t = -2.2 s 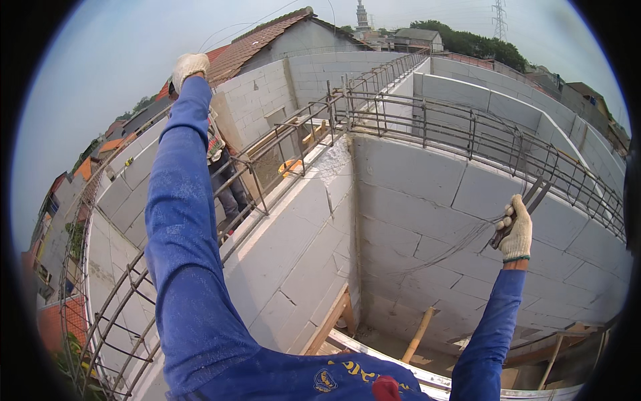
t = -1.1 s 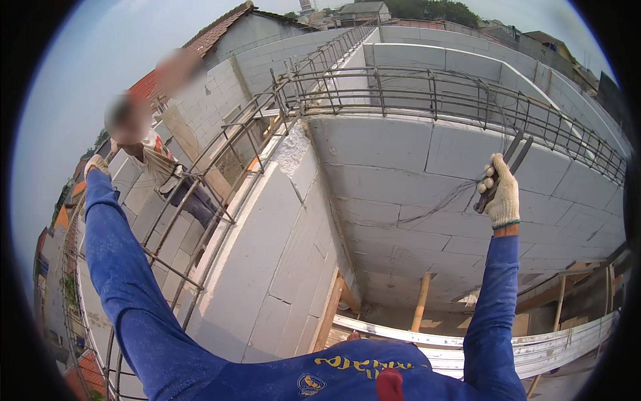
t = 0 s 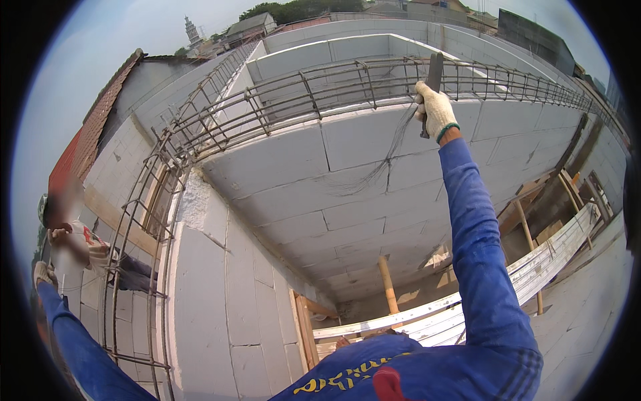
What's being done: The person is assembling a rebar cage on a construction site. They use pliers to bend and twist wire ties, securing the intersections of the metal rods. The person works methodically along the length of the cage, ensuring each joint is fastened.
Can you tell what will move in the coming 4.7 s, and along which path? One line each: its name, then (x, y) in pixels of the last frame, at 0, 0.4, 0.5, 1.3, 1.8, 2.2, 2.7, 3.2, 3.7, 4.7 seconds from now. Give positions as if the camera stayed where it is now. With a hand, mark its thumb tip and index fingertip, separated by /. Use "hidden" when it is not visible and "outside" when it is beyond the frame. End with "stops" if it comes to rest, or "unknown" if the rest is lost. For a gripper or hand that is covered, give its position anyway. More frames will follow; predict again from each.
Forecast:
dark metal pincer pliers: (432, 92) (426, 95) (424, 99) (427, 99) (464, 80) (455, 64) (467, 70) (504, 88) (417, 63) (343, 103)
bundle of thin tie wires: (394, 148) (396, 151) (397, 152) (399, 157) (449, 136) (458, 129) (462, 129) (487, 133) (478, 149) (478, 149)
thin tie wire strand: hidden hidden hidden (399, 122) (206, 277) (302, 357) hidden hidden hidden (291, 302)
left hand: (48, 248)/(45, 248) (145, 19)/(150, 4) (314, 40)/(308, 25) (388, 98)/(392, 99) (139, 244)/(140, 229) (296, 368)/(303, 363) (320, 371)/(322, 368) (315, 357)/(321, 355) (311, 343)/(318, 342) (284, 319)/(292, 315)
right hand: (416, 83)/(419, 93) (410, 88)/(413, 100) (414, 93)/(417, 104) (419, 95)/(416, 103) (457, 73)/(455, 80) (447, 66)/(450, 72) (456, 65)/(463, 79) (497, 73)/(495, 87) (431, 54)/(416, 46) (331, 108)/(318, 87)

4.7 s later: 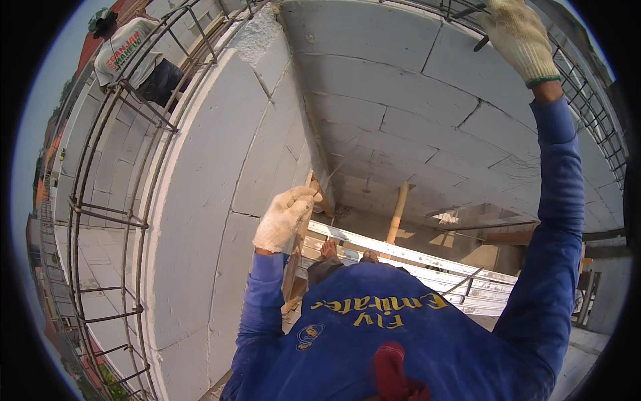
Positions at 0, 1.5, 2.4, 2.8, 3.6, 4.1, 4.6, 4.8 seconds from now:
dark metal pincer pliers: (479, 22) hidden (500, 14) stops
thin tie wire strand: (322, 185) (376, 214) (375, 208) (375, 208) (371, 211) (393, 228) (408, 220) (412, 223)
left hand: (307, 201)/(315, 200) (352, 166)/(361, 162) (358, 163)/(365, 161) (364, 165)/(370, 158) (361, 175)/(364, 167) (390, 232)/(395, 226) (401, 225)/(406, 226) (401, 229)/(406, 231)
right hand: (472, 17)/outside (389, 234)/(383, 222) (384, 225)/(380, 216) (381, 221)/(375, 218) (377, 218)/(377, 216) (392, 234)/(395, 231) (422, 224)/(424, 211) (421, 225)/(419, 213)

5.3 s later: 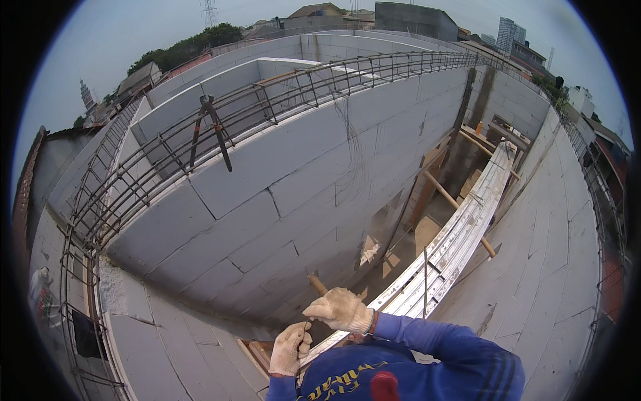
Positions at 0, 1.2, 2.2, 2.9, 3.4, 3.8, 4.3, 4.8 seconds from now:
thin tie wire strand: (307, 319) (310, 320) (299, 325) (298, 316) (292, 318) (290, 316) (297, 313) (294, 330)
left hand: (301, 332)/(309, 328) (302, 330)/(302, 328) (295, 331)/(292, 327) (304, 325)/(307, 322) (288, 334)/(286, 328) (281, 333)/(280, 329) (297, 332)/(296, 325) (286, 336)/(282, 329)
right hand: (319, 317)/(312, 311) (317, 316)/(320, 313) (311, 328)/(314, 320) (314, 321)/(298, 313) (306, 317)/(303, 313) (320, 310)/(311, 296) (306, 308)/(302, 303) (311, 328)/(311, 324)

